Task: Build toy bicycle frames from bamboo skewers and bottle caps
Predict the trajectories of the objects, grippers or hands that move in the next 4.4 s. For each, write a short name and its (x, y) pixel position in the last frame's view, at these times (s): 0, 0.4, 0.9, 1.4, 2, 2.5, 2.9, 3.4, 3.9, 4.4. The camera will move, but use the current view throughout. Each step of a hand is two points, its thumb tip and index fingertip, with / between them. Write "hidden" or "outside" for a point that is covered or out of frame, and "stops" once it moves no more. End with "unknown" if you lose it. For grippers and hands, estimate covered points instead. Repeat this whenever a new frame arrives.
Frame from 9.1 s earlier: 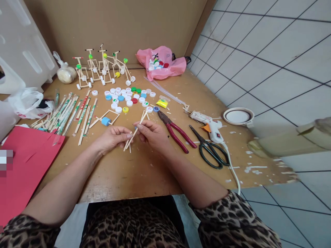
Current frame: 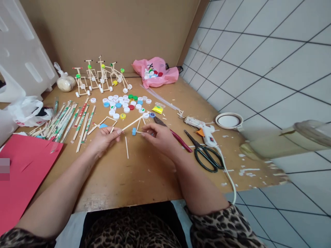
long bamboo stick: (131, 125) (126, 118) (124, 118) (124, 116) (111, 102) (112, 105) (118, 114) (119, 116) (121, 115) (122, 115)
short bamboo stick: (112, 130) (108, 127) (109, 128) (109, 128) (106, 125) (103, 123) (101, 121) (103, 123) stops
red-handled pliers: (171, 133) (169, 133) (170, 132) (163, 128) (128, 131) stops
left hand: (126, 131)/(123, 134) (121, 127)/(119, 130) (121, 127)/(119, 131) (120, 127)/(118, 131) (107, 117)/(107, 121) (107, 118)/(107, 122) (113, 123)/(111, 126) (114, 122)/(113, 128) (113, 117)/(114, 126) (116, 124)/(114, 127)
right hand: (141, 133)/(142, 131) (166, 138)/(168, 131) (176, 139)/(172, 131) (164, 147)/(151, 124) (143, 149)/(123, 129) (142, 149)/(120, 129) stops

